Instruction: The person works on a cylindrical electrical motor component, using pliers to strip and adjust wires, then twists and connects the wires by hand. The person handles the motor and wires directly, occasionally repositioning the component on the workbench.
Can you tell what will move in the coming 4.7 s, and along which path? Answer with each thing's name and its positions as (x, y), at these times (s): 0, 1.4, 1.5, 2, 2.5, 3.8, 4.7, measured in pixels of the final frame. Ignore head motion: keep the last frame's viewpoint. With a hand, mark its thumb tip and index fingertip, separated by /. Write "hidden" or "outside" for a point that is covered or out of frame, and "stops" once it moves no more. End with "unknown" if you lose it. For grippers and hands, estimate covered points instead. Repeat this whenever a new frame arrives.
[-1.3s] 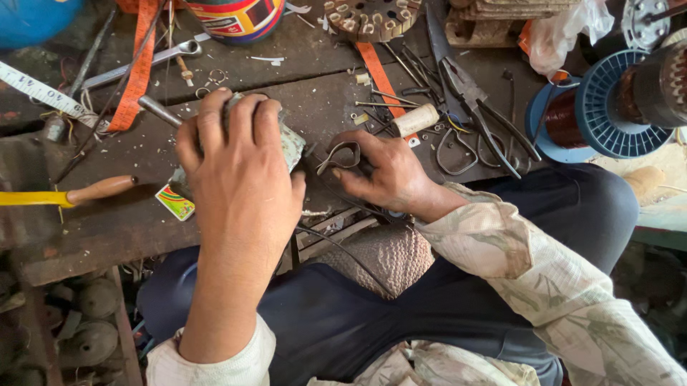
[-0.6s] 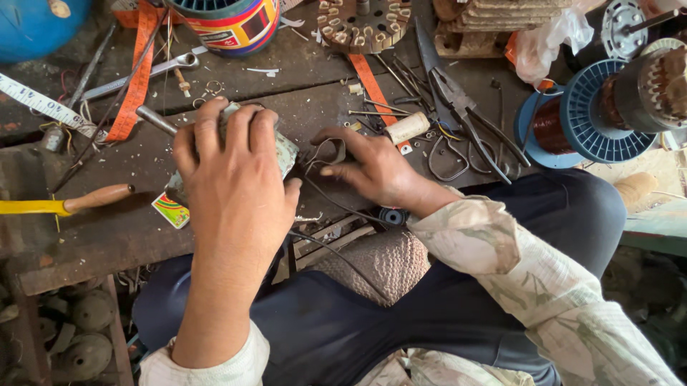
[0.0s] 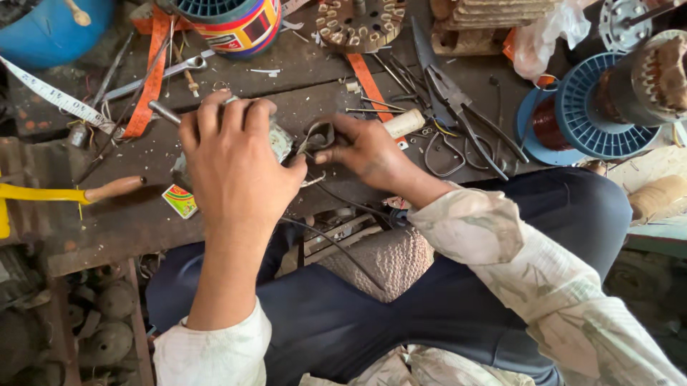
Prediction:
left hand: (301, 155)/(269, 106) (298, 159)/(253, 109) (297, 159)/(255, 110) (295, 160)/(253, 108) (294, 158)/(253, 109) (297, 161)/(257, 108) (302, 163)/(263, 115)
right hand: (318, 160)/(314, 128) (319, 161)/(324, 154) (318, 159)/(322, 152) (314, 160)/(320, 154) (314, 150)/(324, 155) (317, 147)/(329, 158) (324, 146)/(310, 108)

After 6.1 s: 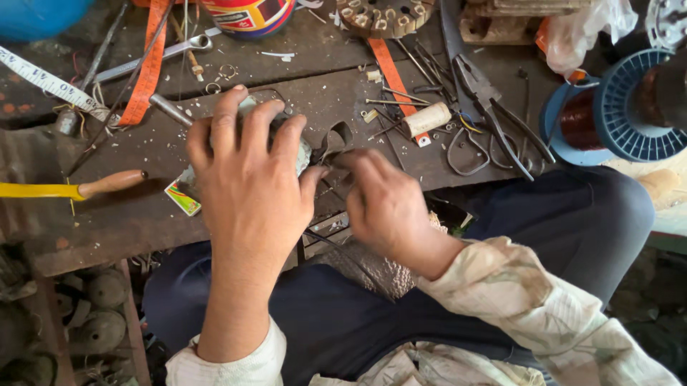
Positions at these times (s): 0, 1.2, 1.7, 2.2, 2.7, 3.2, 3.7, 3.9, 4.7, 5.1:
left hand: (320, 170)/(297, 121) (321, 170)/(296, 118) (312, 166)/(291, 116) (311, 165)/(287, 116) (317, 164)/(286, 120) (314, 164)/(288, 119) (309, 163)/(286, 116) (310, 161)/(284, 107) (308, 160)/(281, 110) (310, 165)/(277, 112)
right hand: (358, 188)/(344, 164) (348, 184)/(347, 163) (355, 182)/(346, 157) (351, 181)/(340, 153) (342, 176)/(333, 148) (347, 186)/(336, 152) (339, 176)/(333, 155) (347, 182)/(336, 149) (341, 172)/(334, 143) (344, 180)/(332, 148)

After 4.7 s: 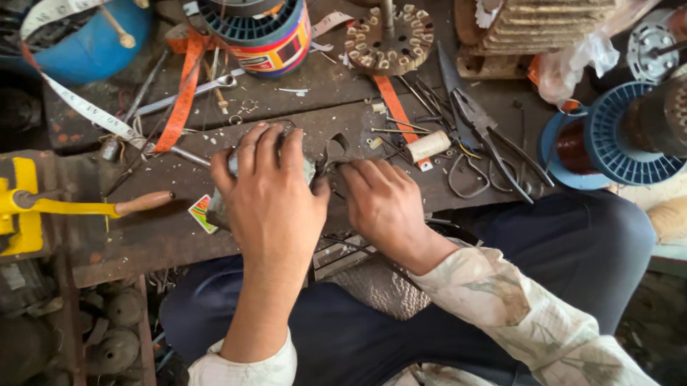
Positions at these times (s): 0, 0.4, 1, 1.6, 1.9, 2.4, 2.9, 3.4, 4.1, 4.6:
steel pliers with dark handles: (486, 131) (486, 131) (486, 131) (486, 131) (486, 131) (486, 131) (487, 128) (495, 167) (388, 205) (400, 200)
right hand: (349, 187)/(341, 162) (351, 194)/(339, 165) (353, 194)/(333, 164) (354, 187)/(340, 161) (353, 193)/(336, 163) (355, 194)/(343, 158) (500, 172)/(517, 153) (491, 224)/(477, 231) (417, 248)/(406, 211) (435, 239)/(437, 243)

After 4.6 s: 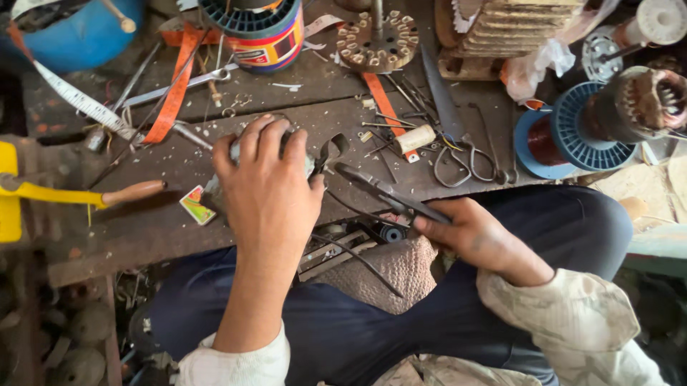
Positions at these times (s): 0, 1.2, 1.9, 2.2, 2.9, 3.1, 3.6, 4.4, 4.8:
right hand: (422, 230)/(424, 236) (407, 239)/(400, 207) (403, 245)/(397, 207) (401, 241)/(398, 205) (402, 240)/(402, 220) (414, 241)/(395, 218) (398, 242)/(396, 205) (398, 236)/(397, 206) (413, 231)/(408, 198)

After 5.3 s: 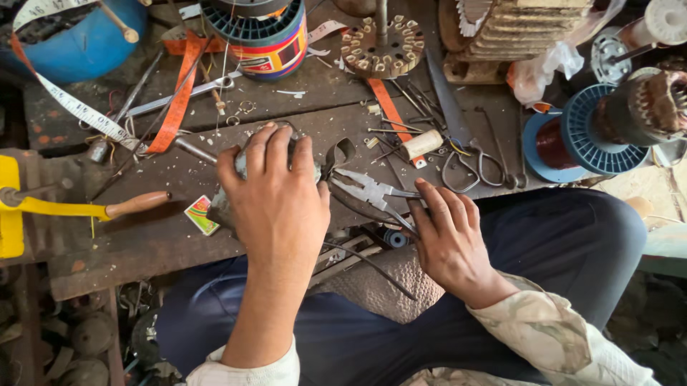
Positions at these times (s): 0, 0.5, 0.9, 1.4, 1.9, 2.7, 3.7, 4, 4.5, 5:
right hand: (416, 235)/(415, 200) (419, 237)/(406, 224) (398, 243)/(406, 206) (406, 236)/(409, 202) (403, 241)/(400, 205) (398, 236)/(408, 203) (397, 246)/(395, 213) (403, 246)/(399, 210) (408, 234)/(409, 207) (402, 240)/(403, 203)

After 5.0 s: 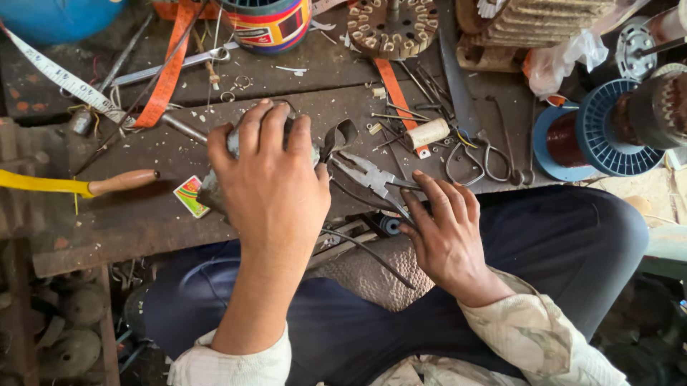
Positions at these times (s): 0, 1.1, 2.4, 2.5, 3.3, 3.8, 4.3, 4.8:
right hand: (401, 228)/(405, 189) (404, 221)/(408, 183) (415, 207)/(411, 175) (413, 210)/(407, 182) (402, 222)/(408, 187) (409, 219)/(410, 177) (397, 231)/(398, 218) (407, 222)/(392, 184)

